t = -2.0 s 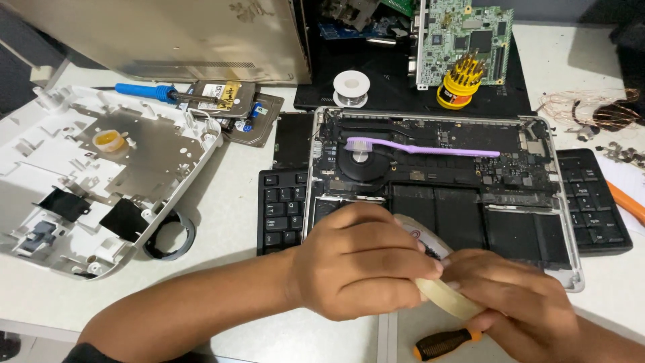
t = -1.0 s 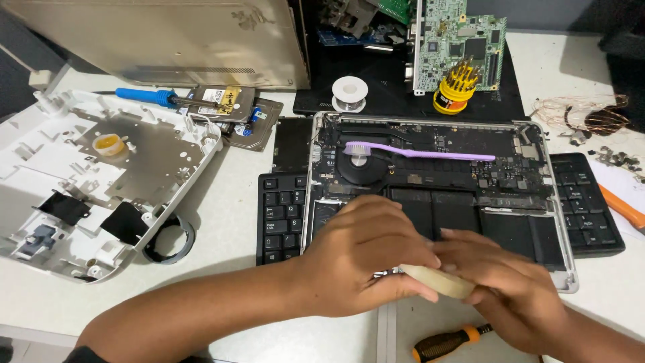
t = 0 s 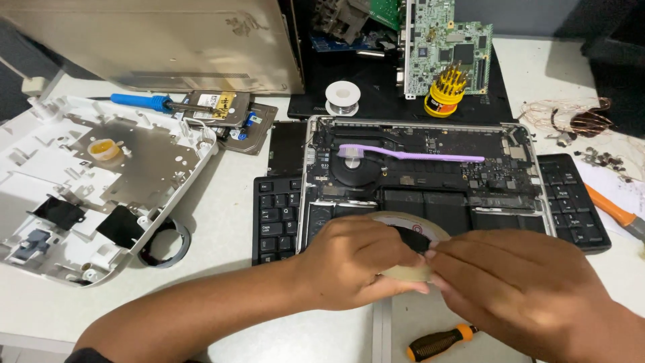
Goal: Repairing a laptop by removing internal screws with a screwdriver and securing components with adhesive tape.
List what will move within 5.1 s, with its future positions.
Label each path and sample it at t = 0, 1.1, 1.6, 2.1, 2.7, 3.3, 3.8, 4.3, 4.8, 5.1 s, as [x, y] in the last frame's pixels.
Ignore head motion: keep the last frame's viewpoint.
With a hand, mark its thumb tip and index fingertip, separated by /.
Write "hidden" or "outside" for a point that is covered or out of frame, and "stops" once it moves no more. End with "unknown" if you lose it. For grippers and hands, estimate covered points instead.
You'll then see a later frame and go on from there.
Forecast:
roll of clear adhesive tape: [405, 247] [405, 234] [404, 238] [402, 233] [420, 250] [452, 225] [477, 228] hidden hidden hidden
left hand: [426, 292]/[416, 261] [427, 269]/[421, 252] [433, 282]/[422, 252] [426, 273]/[415, 244] [395, 262]/[403, 233] [417, 251]/[390, 239] [399, 221]/[379, 233] [362, 232]/[341, 242] [329, 238]/[319, 247] [329, 241]/[321, 251]
right hand: [441, 290]/[437, 266] [433, 261]/[433, 250] [443, 241]/[437, 236] [439, 277]/[430, 256] [533, 235]/[464, 172] [438, 250]/[443, 238] [491, 256]/[471, 183] unknown

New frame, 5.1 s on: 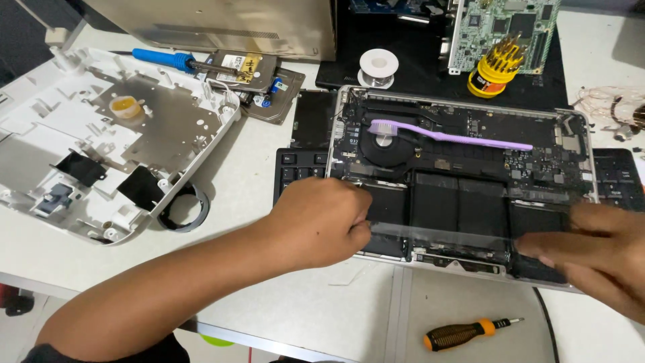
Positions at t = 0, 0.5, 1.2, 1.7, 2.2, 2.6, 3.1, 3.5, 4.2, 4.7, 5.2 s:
left hand: [355, 223]/[345, 232] [366, 223]/[342, 206] [374, 236]/[377, 228] [368, 270]/[393, 240] [401, 250]/[382, 247] [401, 263]/[389, 249] [408, 242]/[386, 248] [402, 231]/[394, 246] [410, 225]/[407, 248] [415, 234]/[413, 245] [414, 265]/[406, 258]
right hand: [554, 261]/[515, 238] [550, 262]/[516, 250] [545, 264]/[516, 246] [564, 275]/[525, 247] [562, 274]/[518, 237] [575, 269]/[525, 223] [564, 277]/[524, 240] [543, 270]/[513, 254] [539, 270]/[513, 254] [532, 262]/[510, 249] [537, 269]/[524, 239]

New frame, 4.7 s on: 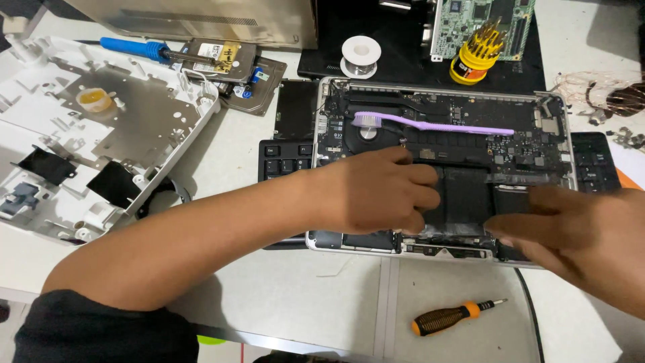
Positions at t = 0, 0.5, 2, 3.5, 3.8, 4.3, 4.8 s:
roll of clear adhesive tape: hidden [531, 236] [555, 238] [601, 195] [578, 215] [576, 216] [575, 210]
orange and black screwdriver: [455, 316] [455, 316] [455, 316] [455, 316] [455, 316] [448, 309] [604, 228]
left hand: [402, 216]/[400, 226] [402, 244]/[394, 238] [435, 287]/[464, 238] [479, 236]/[496, 227] [474, 240]/[508, 232] [477, 233]/[505, 230] [559, 206]/[539, 172]
right hand: [514, 238]/[493, 227] [519, 243]/[506, 216] [580, 268]/[535, 228] [589, 192]/[550, 158] [568, 190]/[538, 152] [481, 312]/[456, 295] [578, 242]/[579, 216]

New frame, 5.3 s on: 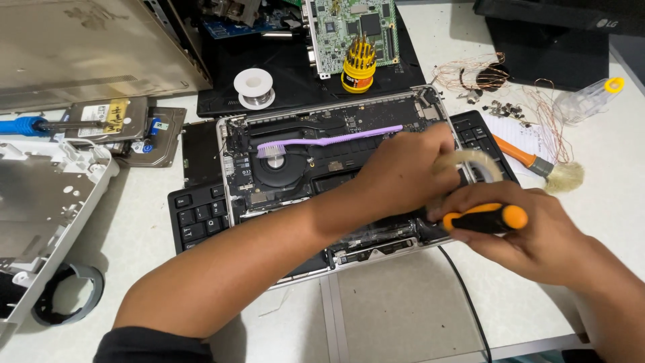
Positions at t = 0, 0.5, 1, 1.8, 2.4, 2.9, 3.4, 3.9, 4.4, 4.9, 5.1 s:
roll of clear adhesive tape: [466, 184] [481, 177] [472, 174] [471, 173] [471, 154] [468, 155] [459, 162] [469, 170] [476, 170] [469, 169] [467, 171]
orange and black screwdriver: [478, 219] [452, 218] [434, 222] [405, 251] [395, 298] [389, 297] [389, 297] [404, 316] [451, 273] [456, 278] [481, 267]
left hand: [451, 171]/[447, 159] [465, 175]/[477, 129] [448, 164]/[460, 137] [442, 161]/[450, 136] [442, 152]/[443, 126] [438, 151]/[440, 124] [442, 170]/[456, 137] [443, 203]/[474, 162] [448, 177]/[483, 163] [431, 167]/[458, 162] [425, 164]/[450, 159]
right hand: [457, 233]/[456, 208] [445, 235]/[437, 213] [432, 234]/[425, 215] [422, 238]/[412, 243] [414, 281]/[409, 273] [479, 239]/[432, 213] [470, 230]/[435, 210] [420, 297]/[406, 285] [449, 253]/[444, 249] [444, 252]/[447, 252] [470, 240]/[483, 255]

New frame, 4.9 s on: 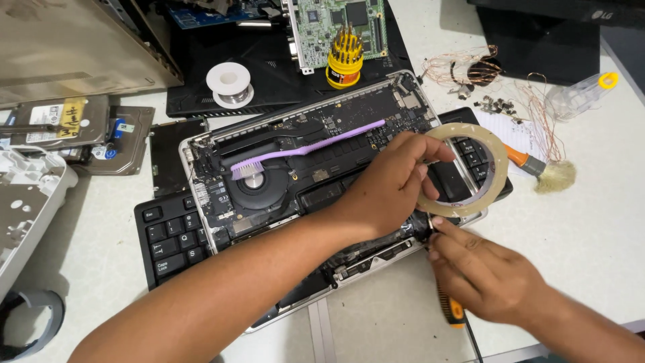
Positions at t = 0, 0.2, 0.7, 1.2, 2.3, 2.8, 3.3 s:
roll of clear adhesive tape: [460, 169] [457, 171] [434, 66] [343, 124] [439, 204] [439, 244] [467, 118]
orange and black screwdriver: [446, 282] [471, 269] [340, 324] stops
left hand: [419, 166]/[448, 161] [413, 163]/[439, 157] [382, 97]/[396, 64] [309, 134]/[336, 109] [351, 207]/[369, 189] [349, 226]/[355, 222] [209, 136]/[215, 151]
right hand: [433, 256]/[437, 255] [460, 241]/[473, 258] [424, 251]/[401, 233] [376, 307]/[345, 238] [452, 189]/[466, 167] [475, 229]/[465, 211] [494, 122]/[489, 104]

